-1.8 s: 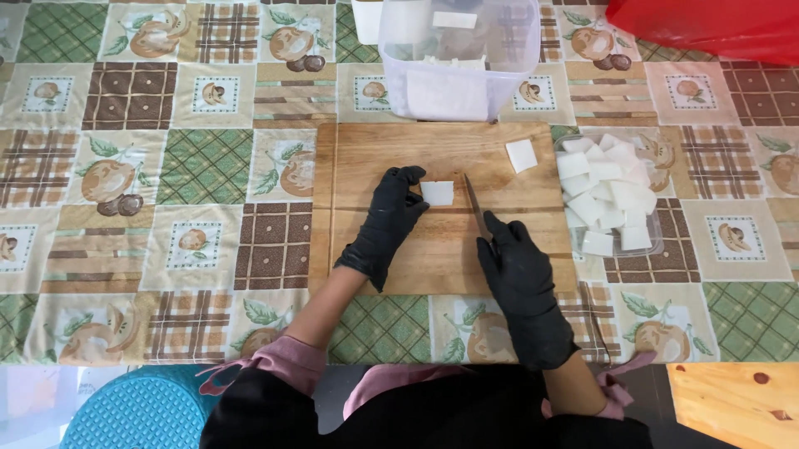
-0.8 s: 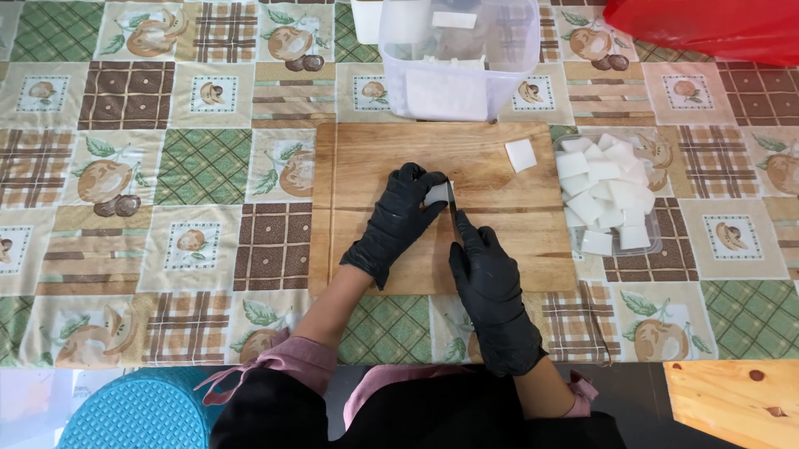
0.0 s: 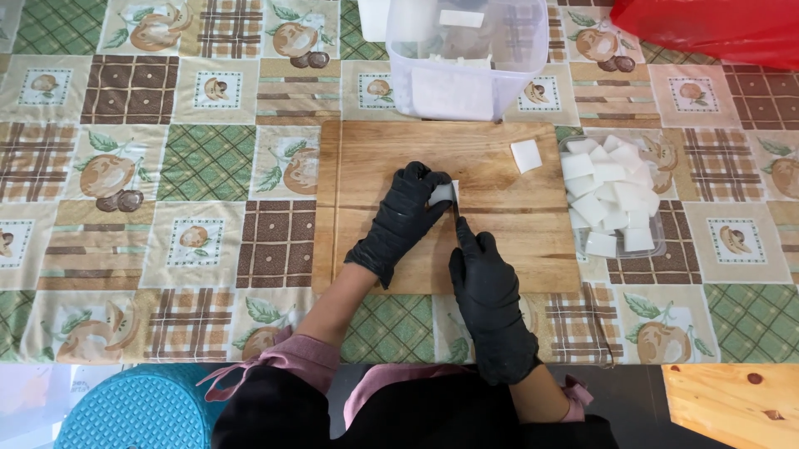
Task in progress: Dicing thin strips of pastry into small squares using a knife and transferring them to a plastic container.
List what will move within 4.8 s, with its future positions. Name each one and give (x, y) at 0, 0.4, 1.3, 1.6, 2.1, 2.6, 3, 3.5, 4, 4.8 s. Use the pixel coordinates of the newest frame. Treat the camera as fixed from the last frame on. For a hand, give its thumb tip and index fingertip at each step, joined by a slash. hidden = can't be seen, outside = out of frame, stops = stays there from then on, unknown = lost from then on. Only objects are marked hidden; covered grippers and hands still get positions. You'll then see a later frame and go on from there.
small steel kitchen knife: (458, 220) (461, 215) (451, 212) (457, 217) (448, 217) stops
left hand: (449, 200)/(446, 175) (445, 201)/(443, 175) (442, 197)/(441, 173) (443, 198)/(442, 174) (434, 199)/(434, 173) (435, 198)/(434, 175) (435, 198)/(434, 175) (430, 194)/(424, 169) stops
right hand: (458, 255)/(461, 222) (456, 246)/(462, 215) (447, 240)/(451, 206) (455, 250)/(457, 220) (445, 246)/(449, 217) (444, 241)/(448, 208) (444, 253)/(448, 221) (447, 246)/(449, 213) (437, 247)/(445, 214) (449, 242)/(448, 209)

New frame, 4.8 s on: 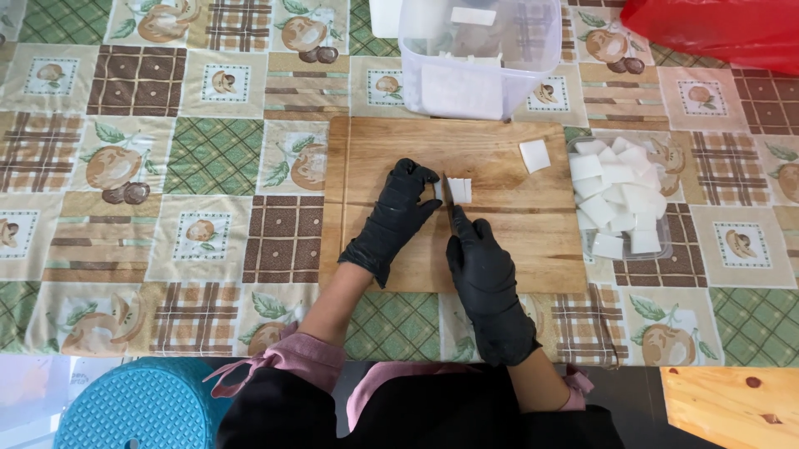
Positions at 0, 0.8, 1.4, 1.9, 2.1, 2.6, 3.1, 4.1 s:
small steel kitchen knife: (453, 216) (465, 246) (474, 244) stops
white pastry piece: (454, 191) (454, 191) (458, 190) (456, 190) (453, 188) (460, 177) (497, 25) hidden
left hand: (438, 195)/(435, 171) (444, 203)/(435, 164) (457, 210)/(442, 175) (460, 210)/(444, 182) (460, 208)/(443, 181) (472, 195)/(455, 166) (497, 50)/(491, 14) (426, 156)/(425, 150)
right hand: (456, 242)/(457, 208) (472, 237)/(458, 226) (471, 202)/(465, 172) (453, 203)/(458, 173) (452, 202)/(457, 178) (461, 193)/(461, 168) (512, 48)/(507, 19) (445, 216)/(438, 197)

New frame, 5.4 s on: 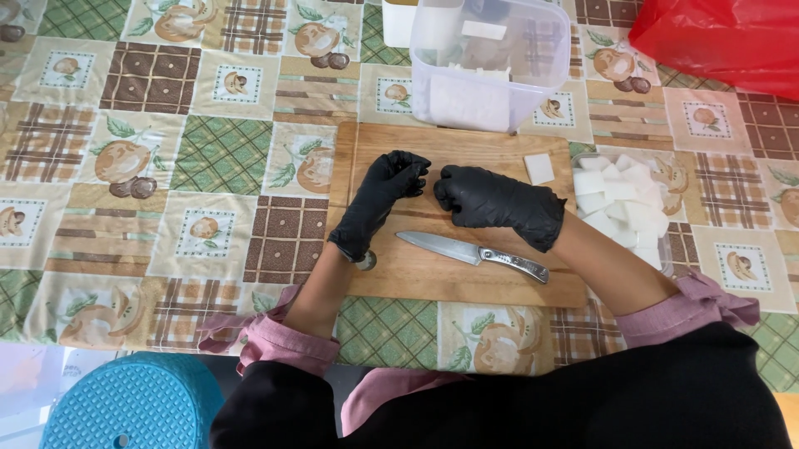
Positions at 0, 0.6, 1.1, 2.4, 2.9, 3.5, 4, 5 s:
left hand: (425, 163)/(421, 163) (425, 164)/(422, 163) (423, 164)/(420, 163) (422, 164)/(422, 163) (423, 164)/(421, 162) (420, 166)/(426, 167) (421, 166)/(427, 166) (540, 161)/(533, 146)
right hand: (452, 215)/(447, 205) (451, 214)/(450, 205) (452, 212)/(446, 200) (465, 223)/(455, 203) (463, 220)/(457, 208) (490, 133)/(483, 131) (532, 39)/(515, 37) (550, 184)/(558, 169)

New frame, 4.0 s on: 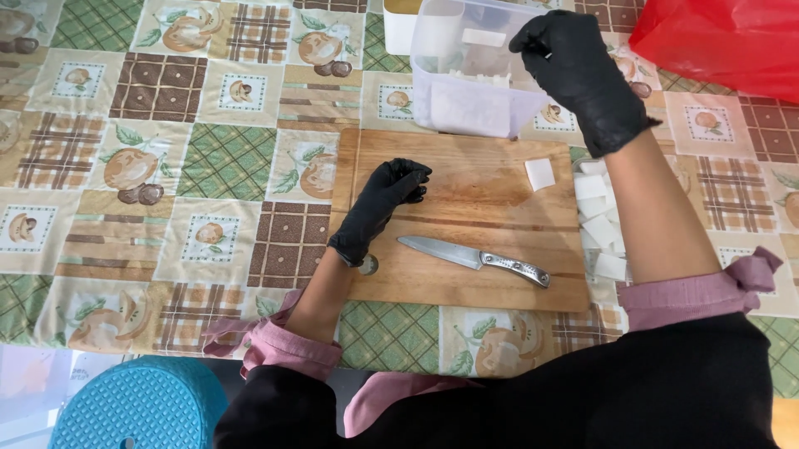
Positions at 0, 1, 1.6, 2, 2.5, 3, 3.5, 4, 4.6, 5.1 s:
small steel kitchen knife: (476, 258) (476, 258) (476, 258) (476, 258) (475, 260) (496, 200) (492, 206) stops
white pastry square: (539, 173) (534, 173) (513, 182) (460, 203) (457, 220) (457, 213) stops
left hand: (421, 173)/(427, 173) (541, 167)/(533, 152) (517, 186)/(511, 169) (459, 205)/(462, 195) (450, 229)/(446, 213) (466, 248)/(466, 223) (487, 259)/(472, 222) stops
right hand: (529, 48)/(512, 47) (551, 190)/(558, 175) (519, 192)/(529, 183) (471, 203)/(484, 205) (478, 258)/(479, 237) (509, 186)/(520, 192) (502, 202)/(499, 197) (502, 200)/(497, 199) (506, 201)/(504, 200) (503, 207)/(500, 206)

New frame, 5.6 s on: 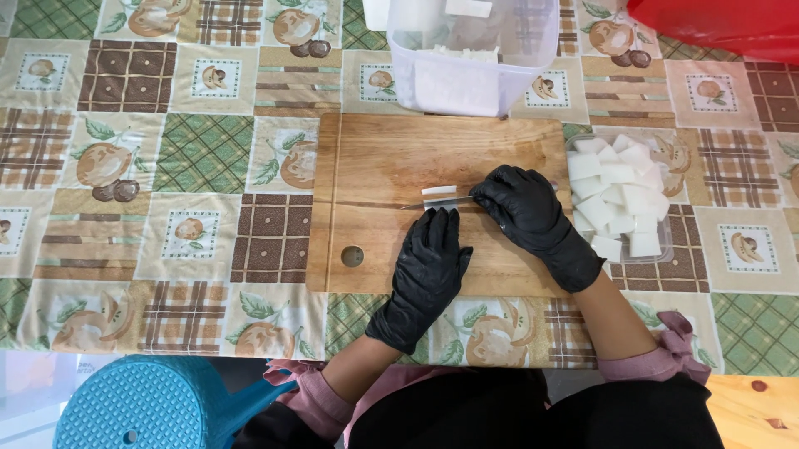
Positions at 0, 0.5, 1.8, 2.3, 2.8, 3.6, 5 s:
small steel kitchen knife: (469, 198) (478, 195) (487, 201) (488, 202) (485, 226) (461, 232) (457, 231)
left hand: (470, 249)/(458, 214) (468, 248)/(455, 216) (438, 228)/(430, 194) (414, 204)/(409, 167) (443, 217)/(440, 181) (445, 210)/(445, 181) (437, 212)/(437, 183)
right hand: (480, 194)/(478, 193) (489, 191)/(488, 190) (500, 196)/(494, 195) (497, 197)/(493, 192) (485, 258)/(491, 219) (466, 264)/(465, 233) (464, 263)/(462, 232)

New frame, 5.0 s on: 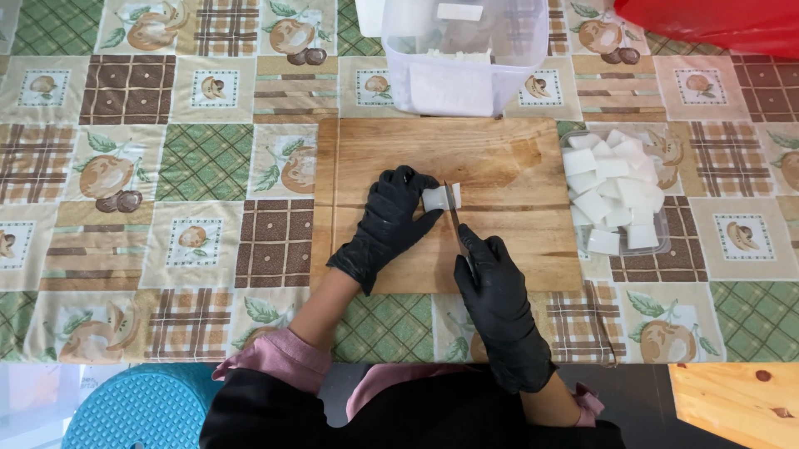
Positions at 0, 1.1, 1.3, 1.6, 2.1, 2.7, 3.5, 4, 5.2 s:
small steel kitchen knife: (457, 228) (454, 232) (457, 229) (448, 228) (443, 218) (449, 227) (436, 225) (441, 234) (468, 242)
right hand: (464, 260)/(462, 229) (462, 266)/(457, 236) (465, 260)/(461, 230) (457, 262)/(452, 229) (445, 253)/(444, 222) (457, 263)/(453, 232) (440, 257)/(439, 225) (447, 268)/(443, 238) (464, 232)/(453, 213)

